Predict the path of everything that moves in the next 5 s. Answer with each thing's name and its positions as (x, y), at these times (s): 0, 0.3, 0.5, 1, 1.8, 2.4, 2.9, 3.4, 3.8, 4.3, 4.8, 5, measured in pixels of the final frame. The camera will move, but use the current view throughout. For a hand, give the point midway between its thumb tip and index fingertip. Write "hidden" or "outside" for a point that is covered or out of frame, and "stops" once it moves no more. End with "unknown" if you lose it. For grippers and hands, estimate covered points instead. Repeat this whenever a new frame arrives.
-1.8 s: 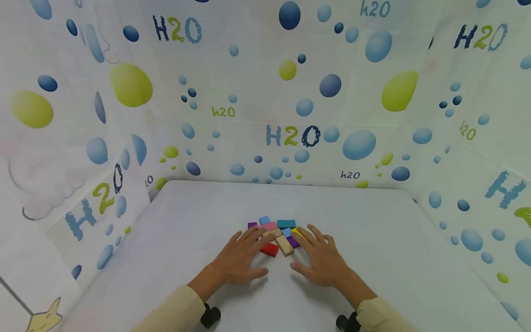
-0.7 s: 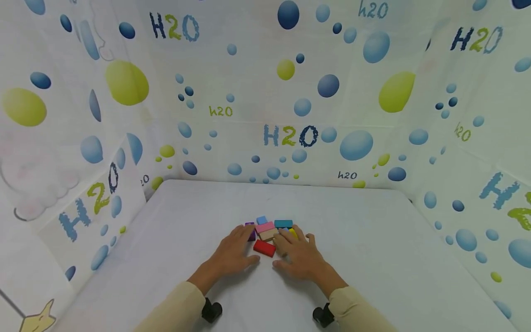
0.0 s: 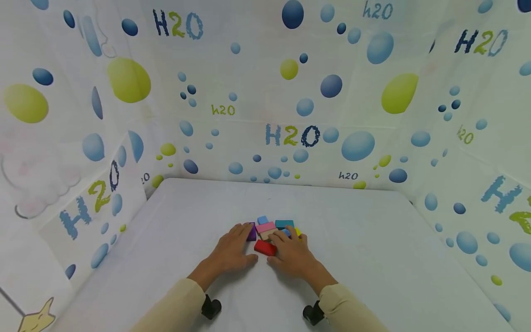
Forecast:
red block: (265, 248) (264, 248) (264, 247) (263, 248) (264, 254) (263, 263) (262, 270) (261, 275) (261, 280) (259, 285) (259, 291) (260, 291)
left hand: (248, 241) (248, 240) (246, 240) (244, 240) (245, 246) (244, 251) (246, 255) (243, 258) (243, 261) (245, 263) unknown
right hand: (261, 248) (259, 248) (259, 248) (259, 250) (261, 259) (258, 270) (257, 277) (255, 276) (253, 283) (251, 288) stops

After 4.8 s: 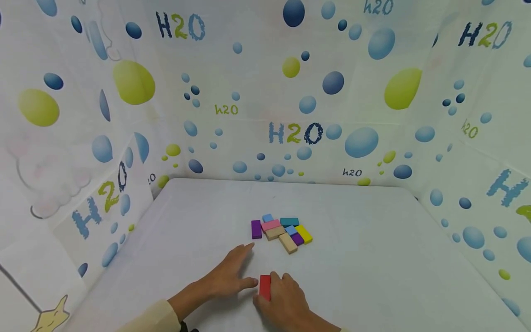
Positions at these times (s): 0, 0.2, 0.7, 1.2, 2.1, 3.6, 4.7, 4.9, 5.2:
purple block: (256, 229) (256, 229) (256, 229) (256, 229) (256, 229) (255, 229) (257, 237) (257, 240) (258, 245)
right hand: (256, 290) (257, 287) (259, 272) (259, 259) (257, 241) (247, 228) (250, 236) (250, 240) (252, 244)

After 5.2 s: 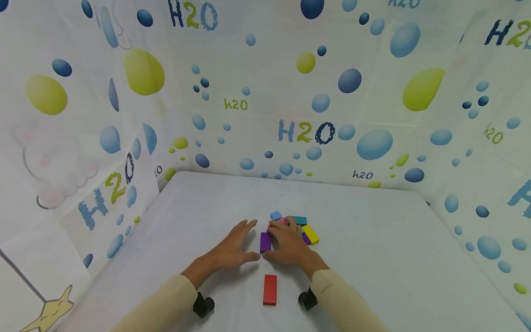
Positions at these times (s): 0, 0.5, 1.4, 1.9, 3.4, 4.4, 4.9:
purple block: (265, 243) (267, 250) (271, 260) stops
right hand: (259, 241) (261, 249) (266, 260) (267, 265) (265, 264) (273, 245) (281, 234)

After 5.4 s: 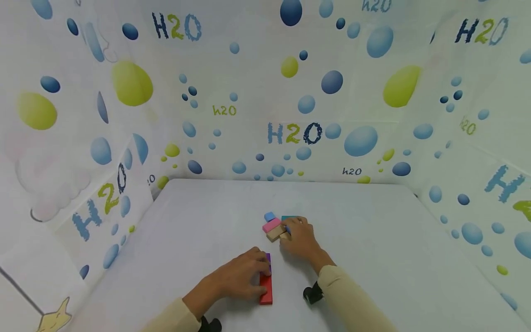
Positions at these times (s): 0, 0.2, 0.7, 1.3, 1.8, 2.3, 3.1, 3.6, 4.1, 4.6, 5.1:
plain wooden block: (275, 233) (275, 233) (275, 233) (275, 233) (275, 231) (273, 231) (269, 236) (266, 240) (265, 243) stops
right hand: (276, 231) (276, 230) (272, 230) (271, 230) (271, 230) (268, 232) (262, 235) (260, 238) stops

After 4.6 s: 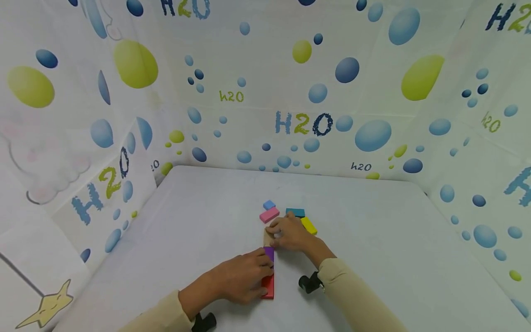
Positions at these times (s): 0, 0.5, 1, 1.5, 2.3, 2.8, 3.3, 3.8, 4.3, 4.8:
plain wooden block: hidden hidden hidden (291, 235) (286, 233) (279, 226) (275, 222) (272, 220) stops
right hand: (262, 236) (263, 235) (273, 234) (282, 235) (279, 233) (272, 228) (268, 223) (266, 220) stops

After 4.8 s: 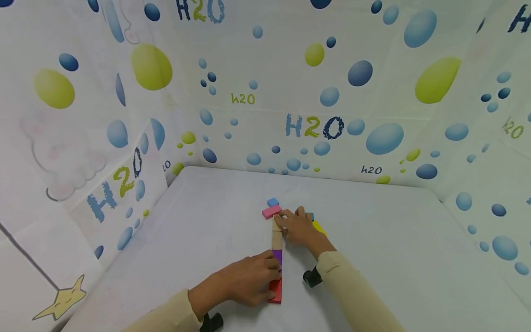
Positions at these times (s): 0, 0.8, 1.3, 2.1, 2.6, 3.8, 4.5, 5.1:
yellow block: (319, 227) hidden hidden (316, 230) (321, 237) (315, 279) (321, 291) (326, 296)
right hand: (272, 224) (283, 217) (300, 219) (307, 225) (312, 230) (304, 274) (309, 284) (314, 289)

